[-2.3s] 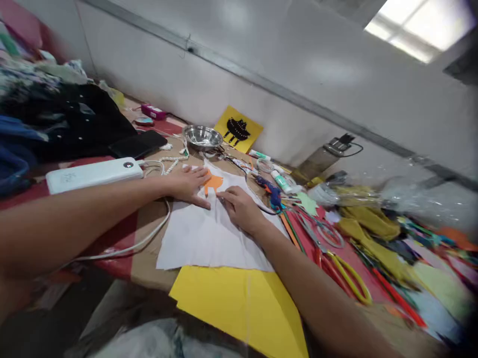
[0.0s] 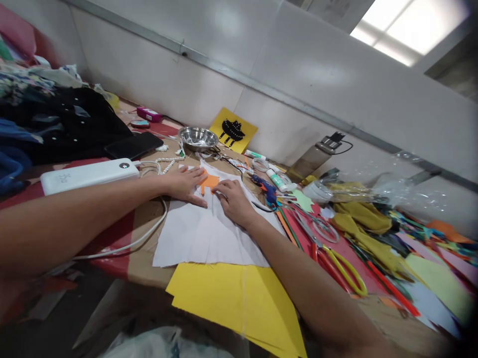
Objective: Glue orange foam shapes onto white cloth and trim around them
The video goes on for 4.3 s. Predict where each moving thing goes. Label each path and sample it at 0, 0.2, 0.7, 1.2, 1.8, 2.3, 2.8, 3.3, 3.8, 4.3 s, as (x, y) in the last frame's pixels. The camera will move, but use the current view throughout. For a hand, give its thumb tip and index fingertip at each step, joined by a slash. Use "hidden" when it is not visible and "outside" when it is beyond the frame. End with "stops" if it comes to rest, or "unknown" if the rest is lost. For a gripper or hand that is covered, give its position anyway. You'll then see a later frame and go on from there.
blue hot glue gun: (267, 188) (267, 188) (267, 188) (267, 188) (267, 185) (257, 171) (240, 182) stops
right hand: (219, 194)/(210, 192) (218, 195)/(210, 195) (225, 199)/(210, 195) (235, 193)/(231, 191) (269, 194)/(269, 191) (251, 191)/(252, 179) (237, 191)/(237, 192) (237, 193)/(235, 194) (237, 195)/(237, 199) (240, 193)/(238, 199)

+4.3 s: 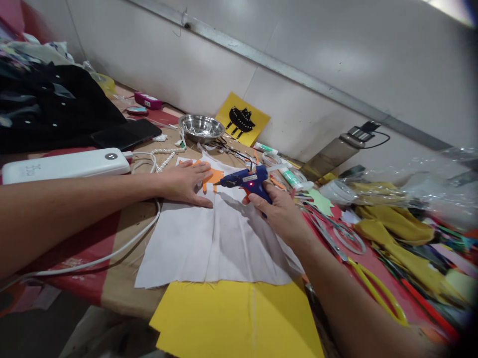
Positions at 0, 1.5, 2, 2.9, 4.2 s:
right hand: (249, 193)/(246, 200) (244, 197)/(242, 193) (248, 197)/(244, 198) (248, 199)/(246, 203) (241, 199)/(238, 190)

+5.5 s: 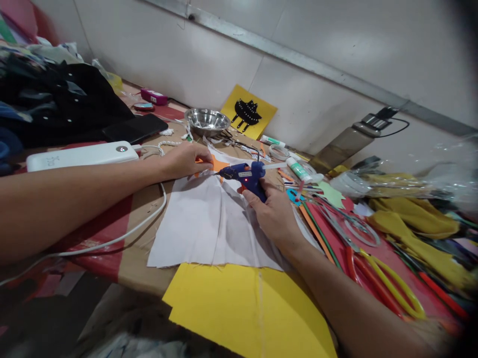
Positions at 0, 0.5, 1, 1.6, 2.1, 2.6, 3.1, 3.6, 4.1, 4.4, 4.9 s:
blue hot glue gun: (247, 175) (240, 174) stops

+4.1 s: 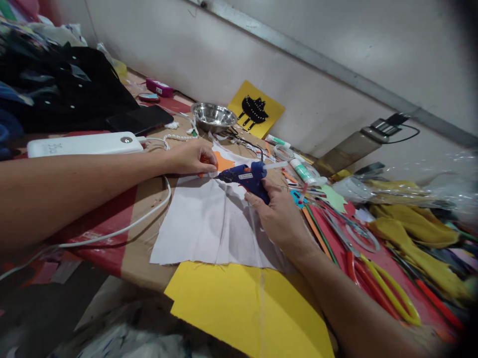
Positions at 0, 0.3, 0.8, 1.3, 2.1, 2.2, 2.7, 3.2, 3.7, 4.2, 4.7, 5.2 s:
left hand: (216, 171)/(216, 170) (215, 170)/(213, 172) (215, 171)/(212, 173) (211, 167)/(216, 171) (210, 171)/(215, 176) (210, 171)/(215, 176) (209, 171)/(215, 177) stops
right hand: (246, 192)/(244, 184) (245, 190)/(244, 182) (246, 190)/(244, 181) (246, 192)/(245, 186) (247, 193)/(246, 185) (247, 193)/(247, 185) (247, 193)/(245, 186) (249, 193)/(246, 187) (249, 193)/(246, 185) (250, 194)/(247, 189) (249, 194)/(246, 193) (253, 194)/(250, 194)

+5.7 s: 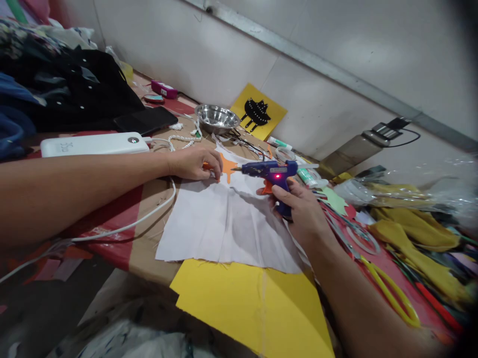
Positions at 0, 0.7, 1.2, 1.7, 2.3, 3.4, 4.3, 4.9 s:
blue hot glue gun: (275, 174) (300, 173) (297, 182) stops
left hand: (209, 174)/(218, 183) (211, 166)/(222, 159) (216, 152)/(214, 152) (222, 145)/(218, 152) (223, 142)/(221, 149) (222, 144)/(221, 151) (220, 150)/(215, 161) (217, 157)/(216, 158)
right hand: (269, 187)/(270, 188) (297, 176)/(300, 181) (297, 179)/(310, 168) (229, 186)/(222, 162) (231, 188)/(221, 161) (242, 182)/(237, 167) (228, 190)/(223, 186) (252, 175)/(251, 180)

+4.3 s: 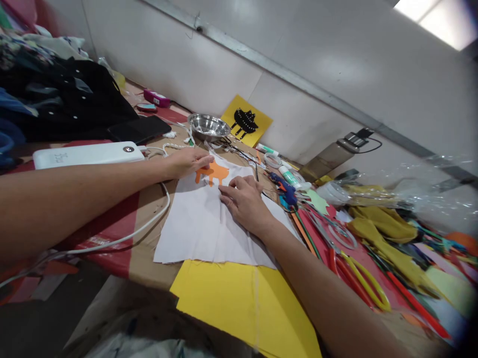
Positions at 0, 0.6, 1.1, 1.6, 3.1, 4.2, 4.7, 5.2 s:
blue hot glue gun: (286, 189) (286, 189) (286, 189) (286, 189) (279, 163) (280, 166) stops
white cloth: (217, 222) (217, 222) (217, 222) (217, 222) (217, 222) (217, 222) (217, 222) (263, 201)
left hand: (214, 159)/(209, 169) (210, 165)/(209, 166) (213, 164)/(213, 168) (209, 161)/(211, 162) (189, 160)/(186, 153) outside (270, 30)/(285, 82) (220, 159)/(214, 160)
right hand: (221, 196)/(217, 192) (244, 181)/(242, 186) (230, 197)/(231, 180) (274, 197)/(270, 191) (286, 166)/(293, 157) (299, 195)/(297, 185) (252, 153)/(245, 181) (360, 348)/(324, 312)

